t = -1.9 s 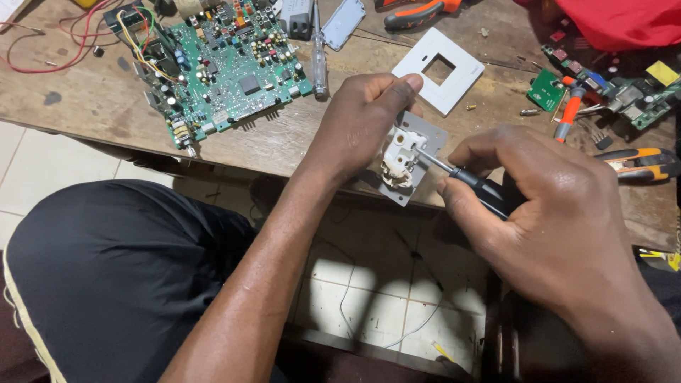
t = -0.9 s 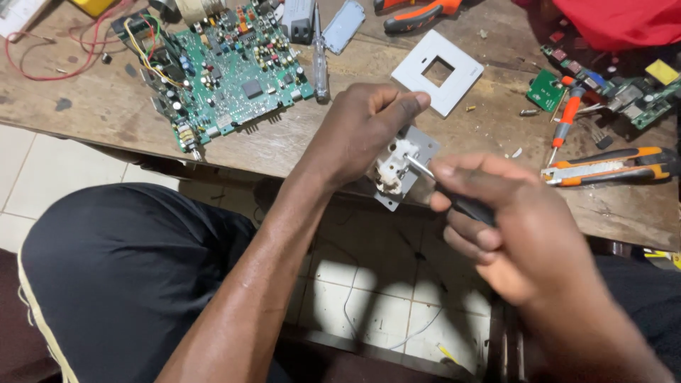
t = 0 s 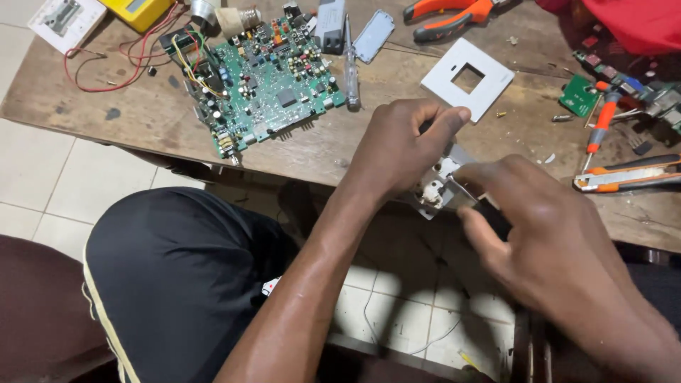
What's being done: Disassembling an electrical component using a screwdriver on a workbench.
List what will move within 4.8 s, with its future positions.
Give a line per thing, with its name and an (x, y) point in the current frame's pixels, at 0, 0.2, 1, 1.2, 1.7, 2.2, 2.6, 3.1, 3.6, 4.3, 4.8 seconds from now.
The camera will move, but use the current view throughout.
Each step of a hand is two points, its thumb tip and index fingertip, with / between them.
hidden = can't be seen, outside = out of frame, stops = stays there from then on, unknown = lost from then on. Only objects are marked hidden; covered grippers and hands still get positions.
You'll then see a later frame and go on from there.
white switch module with gray plate: (441, 182) (441, 182) (439, 181) (445, 178) (436, 184) (439, 185) (441, 181) (443, 165) (441, 187) (431, 184) (434, 186)
black-handled screwdriver: (487, 213) (493, 208) (492, 225) (492, 215) (495, 230) (488, 218) (497, 215) (503, 221) (489, 205) (485, 216) (495, 199)
left hand: (463, 112)/(431, 148) (462, 114)/(432, 147) (461, 109)/(439, 144) (462, 104)/(444, 143) (462, 112)/(444, 147) (467, 116)/(431, 148) (463, 110)/(434, 145) (458, 93)/(443, 128) (492, 110)/(479, 144) (487, 114)/(478, 139) (495, 117)/(489, 150)
right hand: (460, 216)/(458, 183) (461, 199)/(460, 174) (475, 197)/(472, 194) (464, 207)/(470, 186) (471, 201)/(461, 193) (463, 197)/(462, 193) (463, 202)/(463, 186) (476, 186)/(470, 184) (453, 202)/(465, 198) (457, 241)/(456, 195) (461, 205)/(461, 188)

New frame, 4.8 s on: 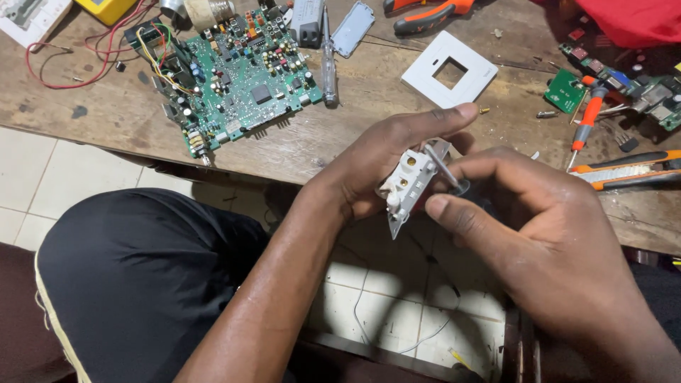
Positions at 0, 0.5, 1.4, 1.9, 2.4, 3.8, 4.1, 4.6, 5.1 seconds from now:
white switch module with gray plate: (411, 185) (393, 141) (405, 156) (423, 168) (425, 172) (425, 170) (419, 161) (402, 92) (390, 104)
black-handled screwdriver: (471, 198) (533, 137) (491, 151) (477, 172) (464, 175) (509, 170) (472, 188) (480, 196) (458, 156)
left hand: (470, 112)/(467, 147) (403, 80)/(407, 94) (419, 91)/(425, 112) (429, 99)/(420, 126) (426, 105)/(420, 130) (434, 105)/(429, 128) (424, 91)/(419, 116) (425, 106)/(390, 46) (392, 76)/(377, 62)
right hand: (437, 205)/(438, 186) (503, 127)/(505, 115) (457, 157)/(435, 138) (445, 166)/(443, 155) (449, 180)/(421, 107) (473, 172)/(473, 137) (438, 189)/(438, 161) (460, 206)/(464, 184) (436, 156)/(440, 151)

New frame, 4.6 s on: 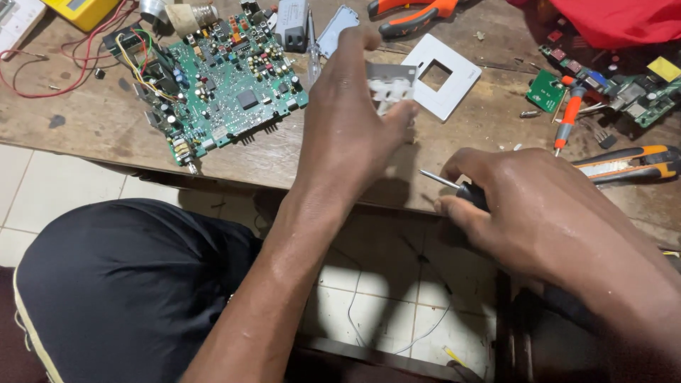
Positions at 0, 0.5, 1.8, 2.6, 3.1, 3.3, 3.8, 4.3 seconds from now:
white switch module with gray plate: (390, 94) (380, 105) (409, 157) (410, 162) (413, 163) (412, 163) (410, 161) (411, 157)
black-handled screwdriver: (470, 195) (447, 156) (461, 165) (469, 171) (466, 174) (463, 173) (461, 175) (482, 175)
left hand: (414, 107)/(377, 47) (381, 77)/(365, 63) (412, 90)/(394, 125) (419, 95)/(408, 128) (419, 97)/(409, 128) (421, 99)/(410, 129) (419, 94)/(406, 125) (417, 93)/(403, 123)
right hand: (451, 205)/(454, 183) (426, 156)/(430, 151) (418, 157)/(418, 149) (428, 160)/(418, 153) (428, 158)/(425, 152) (429, 157)/(425, 151) (424, 160)/(418, 147) (446, 170)/(436, 148)

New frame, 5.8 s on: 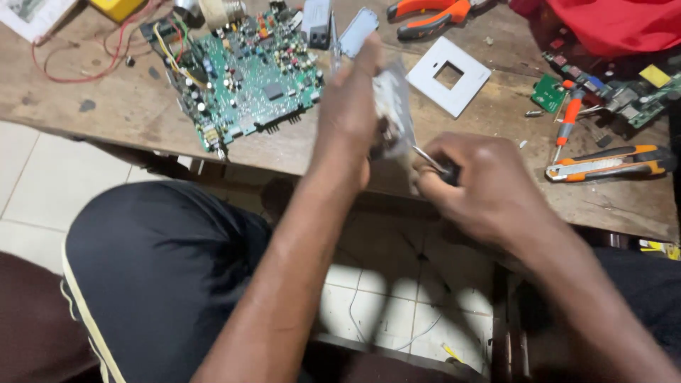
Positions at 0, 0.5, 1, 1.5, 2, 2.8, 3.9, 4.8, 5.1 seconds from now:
white switch module with gray plate: (392, 111) (428, 146) (430, 154) (436, 158) (445, 177) (422, 141) (417, 137) stops
black-handled screwdriver: (450, 173) (514, 147) (491, 155) (493, 156) (507, 155) (524, 130) (505, 145) (491, 156) (490, 157)
small brass screw: hidden hidden hidden hidden (447, 164) (419, 141) stops
left hand: (371, 38)/(381, 64) (430, 68)/(438, 108) (436, 79)/(442, 112) (437, 87)/(443, 116) (448, 110)/(456, 135) (420, 82)/(434, 100) (412, 78)/(418, 105) (405, 75)/(411, 109) (401, 74)/(404, 108)
right hand: (425, 177)/(421, 176) (460, 142)/(452, 139) (439, 150)/(436, 145) (446, 157)/(443, 149) (452, 171)/(458, 161) (512, 143)/(519, 120) (470, 144)/(482, 132) (470, 165)/(475, 132) (462, 157)/(470, 157)

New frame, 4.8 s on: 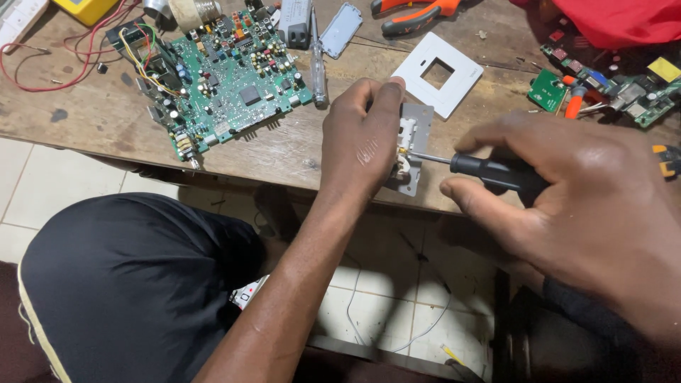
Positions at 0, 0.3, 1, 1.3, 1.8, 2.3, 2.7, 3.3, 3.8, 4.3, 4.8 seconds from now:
black-handled screwdriver: (485, 170) (484, 172) (473, 177) (474, 176) (472, 172) (481, 172) (482, 172) (485, 171) (486, 171) (481, 171) (472, 181)
left hand: (393, 78)/(399, 115) (388, 77)/(393, 113) (374, 73)/(392, 98) (375, 76)/(391, 101) (371, 87)/(384, 94) (374, 88)/(384, 93) (374, 88)/(385, 96) (372, 84)/(382, 97) (371, 85)/(383, 98) (372, 88)/(385, 97) (377, 88)/(389, 95)
right hand: (462, 179)/(468, 143) (452, 172)/(462, 170) (447, 191)/(453, 160) (453, 186)/(459, 166) (451, 181)/(455, 165) (446, 162)/(460, 169) (448, 170)/(458, 164) (445, 156)/(459, 146) (441, 161)/(463, 152) (442, 175)/(476, 162) (448, 187)/(461, 159)

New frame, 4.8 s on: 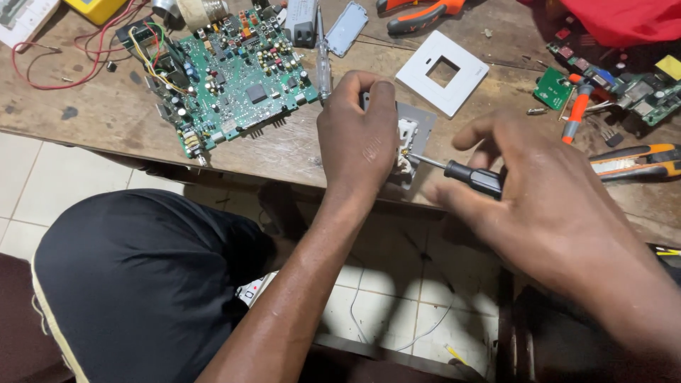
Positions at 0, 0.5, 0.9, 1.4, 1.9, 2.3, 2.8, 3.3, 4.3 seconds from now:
black-handled screwdriver: (476, 178) (477, 169) (477, 164) (486, 169) (481, 172) (481, 164) (490, 168) (491, 169) (483, 167)
right hand: (451, 183)/(464, 155) (467, 182)/(466, 151) (468, 143)/(465, 154) (452, 151)/(465, 163) (449, 155)/(477, 186) (452, 165)/(460, 160) (454, 161)/(460, 163) (452, 153)/(455, 160) (442, 173)/(457, 144)

